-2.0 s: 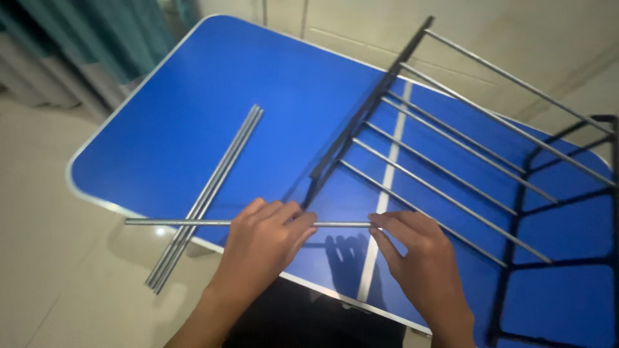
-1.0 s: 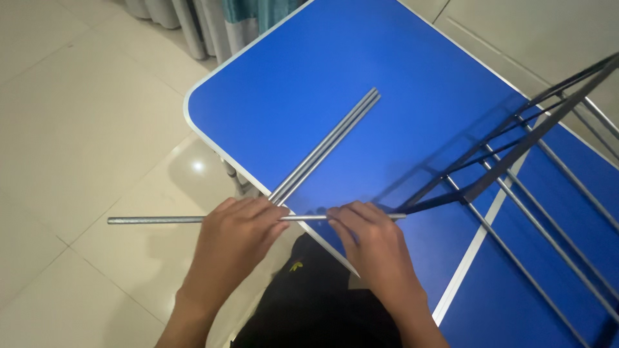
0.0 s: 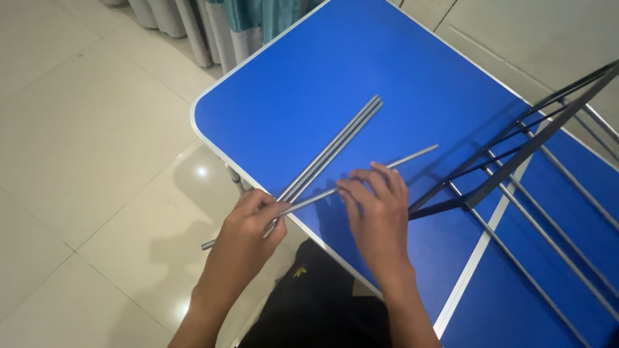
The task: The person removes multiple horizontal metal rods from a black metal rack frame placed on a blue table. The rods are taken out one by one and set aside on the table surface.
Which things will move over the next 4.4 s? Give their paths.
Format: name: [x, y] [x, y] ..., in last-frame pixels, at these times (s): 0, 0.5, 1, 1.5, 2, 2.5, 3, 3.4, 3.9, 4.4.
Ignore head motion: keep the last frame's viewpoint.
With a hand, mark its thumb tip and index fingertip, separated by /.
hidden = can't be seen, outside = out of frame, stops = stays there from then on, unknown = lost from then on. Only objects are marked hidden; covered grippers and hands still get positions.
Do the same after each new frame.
silver metal rod: [320, 196] [306, 157] [304, 164] [304, 167] [305, 170] [307, 170] [307, 170] [325, 154] stops
left hand: [283, 220]/[288, 205] [272, 185]/[280, 172] [278, 190]/[286, 177] [284, 194]/[289, 177] [285, 193]/[293, 179] [287, 193]/[295, 178] [289, 194]/[296, 181] [300, 200]/[304, 184] [362, 207]/[369, 192] [428, 175]/[435, 166]
right hand: [342, 193]/[342, 182] [317, 207]/[320, 187] [305, 205]/[317, 180] [301, 204]/[313, 179] [302, 207]/[314, 184] [305, 208]/[317, 184] [311, 207]/[321, 183] [320, 209]/[332, 184] [363, 227]/[373, 203] [438, 221]/[453, 206]

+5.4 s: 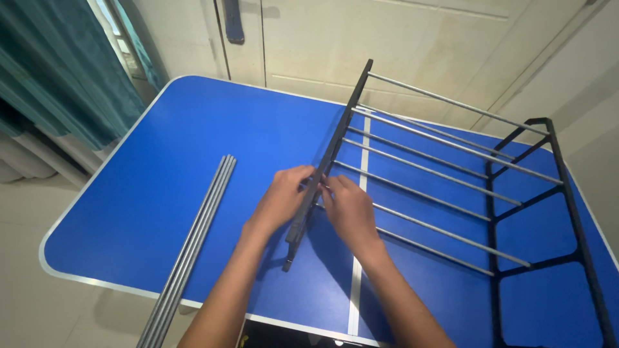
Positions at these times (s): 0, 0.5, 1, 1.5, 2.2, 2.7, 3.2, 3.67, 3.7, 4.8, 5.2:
left hand: [319, 185]/[322, 174] [317, 182]/[319, 177] [315, 183]/[319, 179] [303, 201]/[308, 188] [285, 233]/[285, 219] [296, 277]/[290, 266] [369, 291]/[367, 277] [465, 321]/[466, 307] [472, 324]/[472, 310] [557, 278]/[555, 264] [558, 277]/[556, 265]
right hand: [322, 189]/[324, 182] [323, 190]/[330, 187] [325, 194]/[331, 192] [325, 206]/[331, 189] [330, 231]/[330, 210] [334, 267]/[338, 245] [386, 286]/[397, 266] [472, 320]/[489, 302] [478, 324]/[496, 305] [576, 290]/[589, 274] [571, 281]/[571, 266]

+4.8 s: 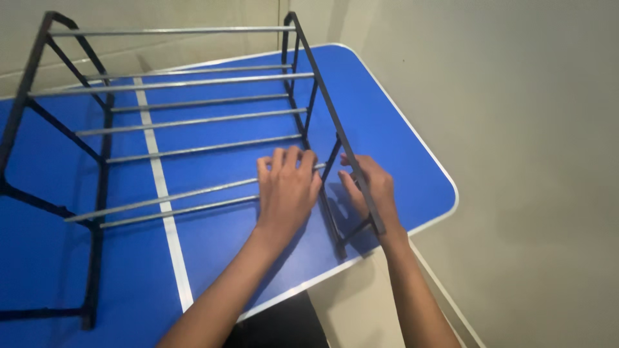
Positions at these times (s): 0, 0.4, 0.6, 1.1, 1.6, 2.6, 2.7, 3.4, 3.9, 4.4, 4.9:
silver metal rod: [196, 192] [200, 195] [199, 196] [196, 195] [196, 194] [199, 197] [198, 197] [206, 209] [202, 213] [209, 235] [211, 250]
left hand: [320, 173]/[313, 163] [326, 170]/[321, 161] [325, 170]/[321, 165] [328, 174]/[319, 167] [329, 172]/[320, 165] [330, 170]/[320, 168] [331, 171]/[320, 168] [331, 171]/[323, 170] [331, 182]/[321, 178] [337, 215]/[326, 214] [347, 245]/[335, 239]
right hand: [341, 173]/[344, 154] [334, 168]/[330, 155] [334, 168]/[331, 157] [336, 167]/[332, 158] [337, 165]/[334, 156] [338, 167]/[335, 160] [338, 168]/[335, 160] [339, 168]/[334, 160] [342, 171]/[338, 157] [378, 205]/[374, 191] [352, 246]/[350, 233]

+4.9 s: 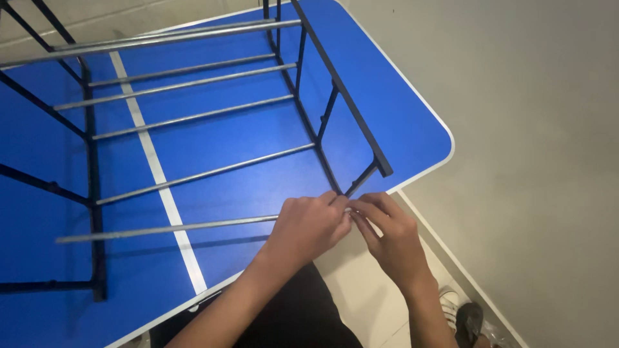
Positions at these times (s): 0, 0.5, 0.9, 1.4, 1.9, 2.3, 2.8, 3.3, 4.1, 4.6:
silver metal rod: [205, 225] [219, 241] [177, 281] outside outside outside outside outside outside outside
left hand: [348, 215]/[336, 209] [331, 232]/[332, 228] [282, 252]/[276, 258] [188, 307]/[174, 312] outside outside outside outside outside outside
right hand: [354, 216]/[352, 203] [350, 235]/[348, 224] [319, 250]/[313, 233] [213, 293]/[198, 281] outside outside outside outside outside outside

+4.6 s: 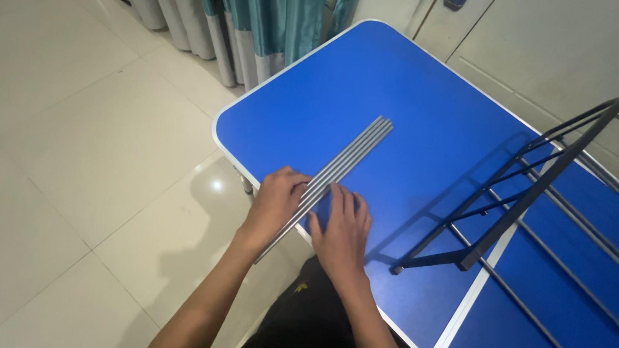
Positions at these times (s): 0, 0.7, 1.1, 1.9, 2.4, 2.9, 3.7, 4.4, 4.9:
silver metal rod: [312, 180] [310, 179] [310, 178] [316, 180] [322, 164] stops
silver metal rod: [509, 291] [509, 291] [509, 291] [509, 291] [509, 291] [509, 291] [509, 291] [500, 278] [504, 275]
left hand: [304, 185]/[312, 177] [302, 188]/[310, 179] [300, 186]/[305, 177] [306, 188]/[311, 179] [307, 189]/[310, 180] [333, 223]/[334, 210] [398, 197]/[402, 192] [438, 196]/[431, 190] [442, 195]/[438, 192]
right hand: [311, 216]/[335, 185] [315, 217]/[336, 185] [320, 217]/[340, 186] [317, 217]/[336, 185] [320, 218]/[339, 186] [330, 246]/[350, 213] [435, 247]/[443, 235] [433, 198]/[440, 195] [437, 197]/[439, 184]

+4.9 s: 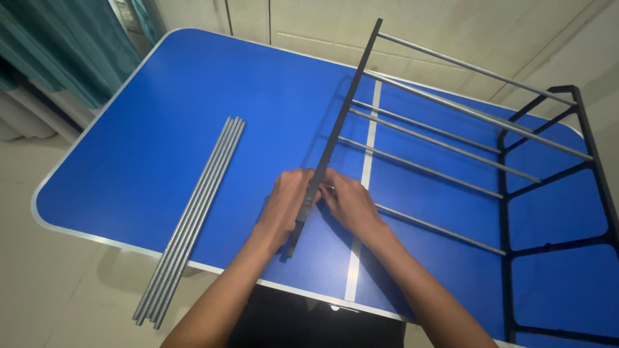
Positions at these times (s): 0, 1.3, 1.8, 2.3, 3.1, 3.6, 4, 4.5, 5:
left hand: [317, 188]/[316, 186] [304, 194]/[309, 185] [296, 210]/[299, 197] [279, 251]/[275, 236] [385, 293]/[382, 277] [476, 330]/[476, 308] [525, 312]/[525, 291] [527, 265]/[534, 253] [515, 258]/[527, 253]
right hand: [322, 188]/[319, 176] [326, 203]/[324, 190] [325, 229]/[327, 208] [313, 260]/[320, 229] [394, 290]/[410, 264] [479, 334]/[501, 310] outside [567, 289]/[577, 276] [540, 278]/[547, 266]

